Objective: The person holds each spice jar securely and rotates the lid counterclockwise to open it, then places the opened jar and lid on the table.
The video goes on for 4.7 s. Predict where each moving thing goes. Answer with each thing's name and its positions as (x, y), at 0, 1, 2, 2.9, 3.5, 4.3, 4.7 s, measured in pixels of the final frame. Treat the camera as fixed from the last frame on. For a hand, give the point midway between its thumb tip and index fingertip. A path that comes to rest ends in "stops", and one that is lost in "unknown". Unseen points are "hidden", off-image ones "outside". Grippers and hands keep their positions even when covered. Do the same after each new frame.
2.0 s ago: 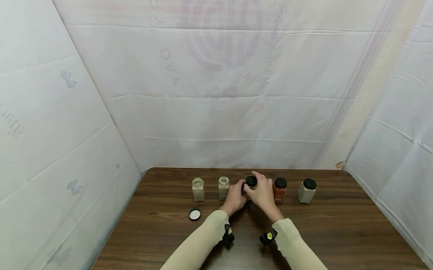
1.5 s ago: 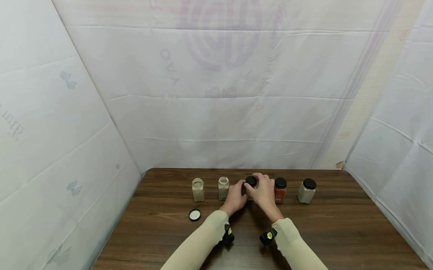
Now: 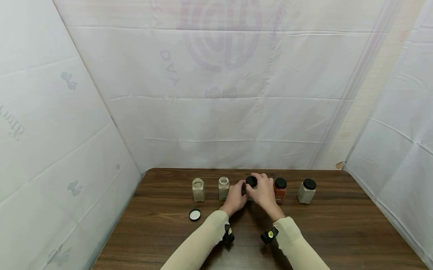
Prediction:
black jar lid with white liner: (251, 181) (251, 181) (254, 180) (259, 182) (260, 183) (263, 186) (262, 186)
right hand: (244, 180) (243, 179) (246, 179) (252, 182) (253, 183) (256, 186) (255, 186)

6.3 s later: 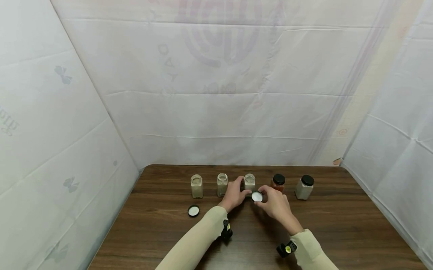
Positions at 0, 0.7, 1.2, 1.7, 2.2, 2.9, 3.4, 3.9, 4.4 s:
black jar lid with white liner: (257, 197) (249, 206) (246, 209) stops
left hand: (244, 185) (244, 185) (244, 185) (244, 185) (244, 186) (243, 185) (243, 183) (244, 181) (245, 176)
right hand: (252, 198) (244, 208) (241, 211) (241, 211) (244, 206) (252, 200) (253, 198) (256, 197) (264, 197)

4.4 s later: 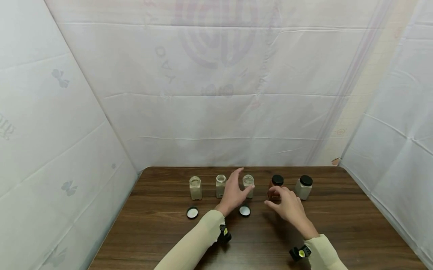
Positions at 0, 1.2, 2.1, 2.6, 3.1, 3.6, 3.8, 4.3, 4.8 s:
left hand: (244, 177) (259, 178) (267, 185) (268, 186) stops
right hand: (262, 198) (285, 189) (284, 180) (281, 178) (279, 177) (277, 177) (275, 178) (270, 178) (270, 178)

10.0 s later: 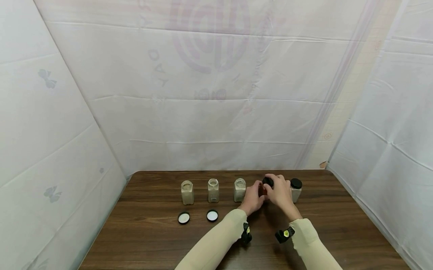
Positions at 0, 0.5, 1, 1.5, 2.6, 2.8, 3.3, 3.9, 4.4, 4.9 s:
black jar lid with white liner: (268, 182) (269, 180) (269, 180) (270, 180) (273, 183) (274, 183) (275, 185) (276, 189) (277, 193) (276, 197)
right hand: (261, 180) (261, 178) (261, 178) (263, 180) (268, 184) (268, 184) (268, 185) (270, 189) (272, 194) (271, 198)

